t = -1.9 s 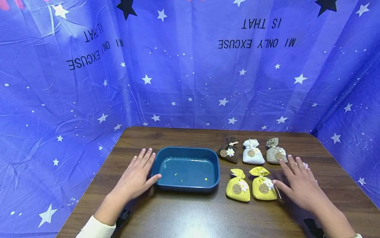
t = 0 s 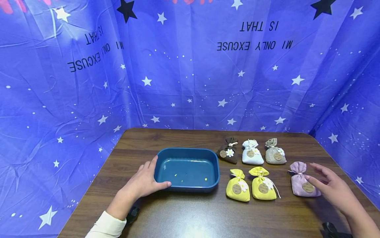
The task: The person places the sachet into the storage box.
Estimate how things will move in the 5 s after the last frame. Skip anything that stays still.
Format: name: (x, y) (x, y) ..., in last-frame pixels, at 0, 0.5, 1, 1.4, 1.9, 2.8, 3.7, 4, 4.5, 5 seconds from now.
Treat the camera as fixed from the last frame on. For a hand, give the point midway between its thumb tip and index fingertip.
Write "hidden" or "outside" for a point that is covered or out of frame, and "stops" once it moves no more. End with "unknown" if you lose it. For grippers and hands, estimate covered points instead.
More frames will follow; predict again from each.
pink sachet: (303, 183) (303, 183) (303, 183) (303, 183) (303, 183) (303, 182) (302, 182) (298, 177) (290, 169) (280, 162)
right hand: (310, 172) (316, 176) (316, 178) (314, 179) (308, 181) (308, 183) (308, 183) (304, 178) (296, 169) (286, 161)

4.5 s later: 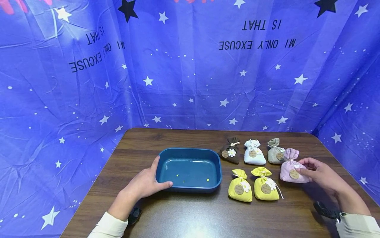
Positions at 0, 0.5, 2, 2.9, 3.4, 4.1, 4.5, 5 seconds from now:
pink sachet: (293, 169) (283, 162) (252, 149) (231, 144) (216, 144) (200, 145) (195, 145) (187, 149)
right hand: (299, 169) (289, 162) (255, 145) (235, 142) (220, 142) (204, 143) (199, 143) (190, 146)

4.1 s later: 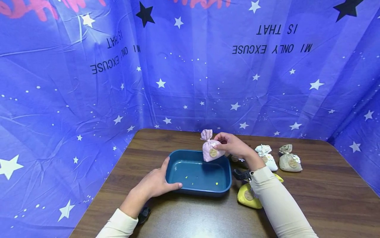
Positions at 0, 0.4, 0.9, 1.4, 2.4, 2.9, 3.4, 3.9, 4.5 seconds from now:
pink sachet: (211, 148) (206, 148) (197, 151) (190, 155) (180, 161) (179, 164) stops
right hand: (215, 146) (209, 145) (200, 148) (193, 152) (182, 158) (182, 160) (183, 157) (195, 150) (215, 144)

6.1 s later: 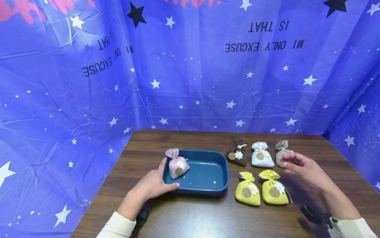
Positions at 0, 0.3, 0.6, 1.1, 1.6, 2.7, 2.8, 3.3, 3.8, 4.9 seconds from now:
yellow sachet: (274, 190) (274, 190) (274, 190) (274, 190) (274, 190) (272, 190) (272, 190) (271, 188) (267, 181) (254, 166)
right hand: (284, 163) (286, 169) (285, 176) (282, 183) (280, 185) (275, 187) (275, 187) (274, 185) (271, 177) (259, 163)

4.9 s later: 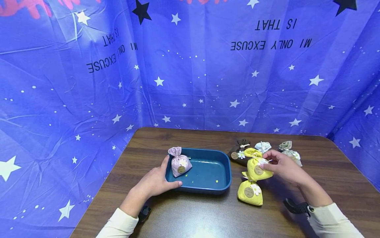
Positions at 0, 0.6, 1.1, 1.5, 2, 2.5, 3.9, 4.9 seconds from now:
yellow sachet: (258, 167) (249, 159) (242, 155) (236, 153) (228, 152) (219, 150) (202, 149) (197, 155)
right hand: (262, 163) (254, 157) (245, 153) (239, 150) (230, 149) (222, 147) (204, 146) (198, 152)

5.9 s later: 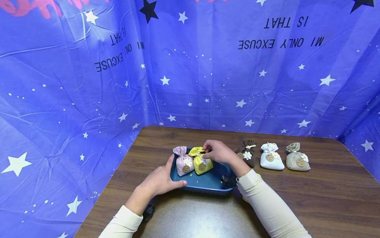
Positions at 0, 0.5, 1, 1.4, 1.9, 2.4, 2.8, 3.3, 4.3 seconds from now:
yellow sachet: (257, 196) (257, 196) (257, 196) (257, 196) (257, 196) (257, 196) (257, 196) (265, 197) (263, 196)
right hand: (204, 155) (212, 150) (230, 151) (242, 155) (257, 166) (262, 174) (262, 182) (261, 188) (256, 188)

